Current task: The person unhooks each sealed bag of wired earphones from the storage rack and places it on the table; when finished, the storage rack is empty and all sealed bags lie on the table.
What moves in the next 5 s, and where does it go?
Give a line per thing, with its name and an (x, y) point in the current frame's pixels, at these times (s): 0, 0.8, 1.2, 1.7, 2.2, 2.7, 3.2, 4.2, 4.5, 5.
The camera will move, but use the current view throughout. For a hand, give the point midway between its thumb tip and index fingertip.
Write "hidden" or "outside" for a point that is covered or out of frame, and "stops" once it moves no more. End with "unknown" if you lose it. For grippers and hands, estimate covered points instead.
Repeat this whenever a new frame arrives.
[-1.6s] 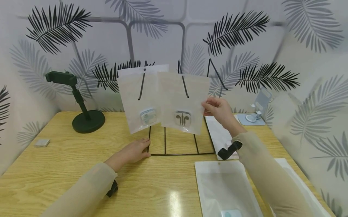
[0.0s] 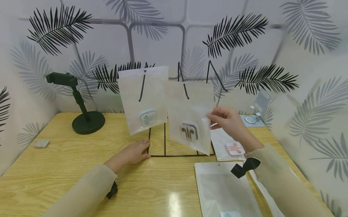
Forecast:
white sealed bag with black earphones: (190, 116) (193, 123) (194, 127) (196, 133) (192, 145) (186, 168) (184, 175) (177, 184) (178, 187) (176, 190)
right hand: (205, 116) (209, 124) (211, 128) (214, 133) (213, 144) (208, 163) (208, 167) (198, 176) (198, 173) (196, 178)

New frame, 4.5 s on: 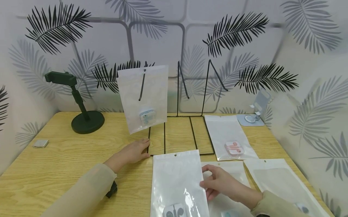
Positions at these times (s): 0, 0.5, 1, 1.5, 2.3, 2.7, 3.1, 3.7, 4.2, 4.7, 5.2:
white sealed bag with black earphones: (178, 187) (176, 190) (172, 191) stops
right hand: (198, 173) (195, 178) (192, 184) (192, 186) (203, 148) (207, 140) (206, 148) (206, 150) stops

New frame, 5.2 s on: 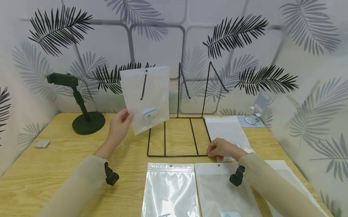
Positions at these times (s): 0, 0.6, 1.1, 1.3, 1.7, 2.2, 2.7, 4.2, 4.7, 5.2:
white sealed bag with light blue earphones: (146, 99) (145, 101) (144, 102) (144, 104) (144, 107) (143, 112) (142, 118) (127, 145) (118, 154) (111, 161)
left hand: (138, 112) (136, 110) (134, 110) (134, 111) (133, 113) (131, 118) (130, 123) (111, 146) unknown

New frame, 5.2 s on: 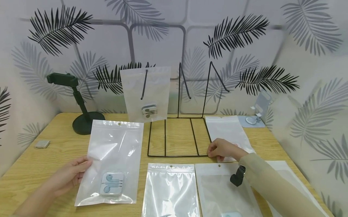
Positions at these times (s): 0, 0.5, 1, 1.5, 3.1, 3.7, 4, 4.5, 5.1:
white sealed bag with light blue earphones: (111, 162) (115, 170) stops
white sealed bag with dark earphones: (146, 96) (146, 96) (146, 96) (146, 96) (147, 96) (147, 99) (147, 101) (146, 104) (144, 112)
left hand: (102, 156) (104, 160) (102, 160) (93, 147) (134, 99) (134, 100) (134, 101) (132, 104) (129, 110)

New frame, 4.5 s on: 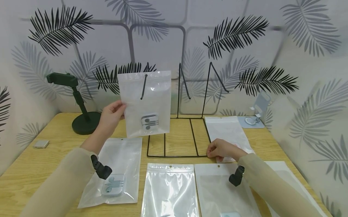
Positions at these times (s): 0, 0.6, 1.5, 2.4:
white sealed bag with dark earphones: (146, 104) (144, 112) (143, 124) (139, 134)
left hand: (132, 104) (128, 110) (125, 119) (121, 128)

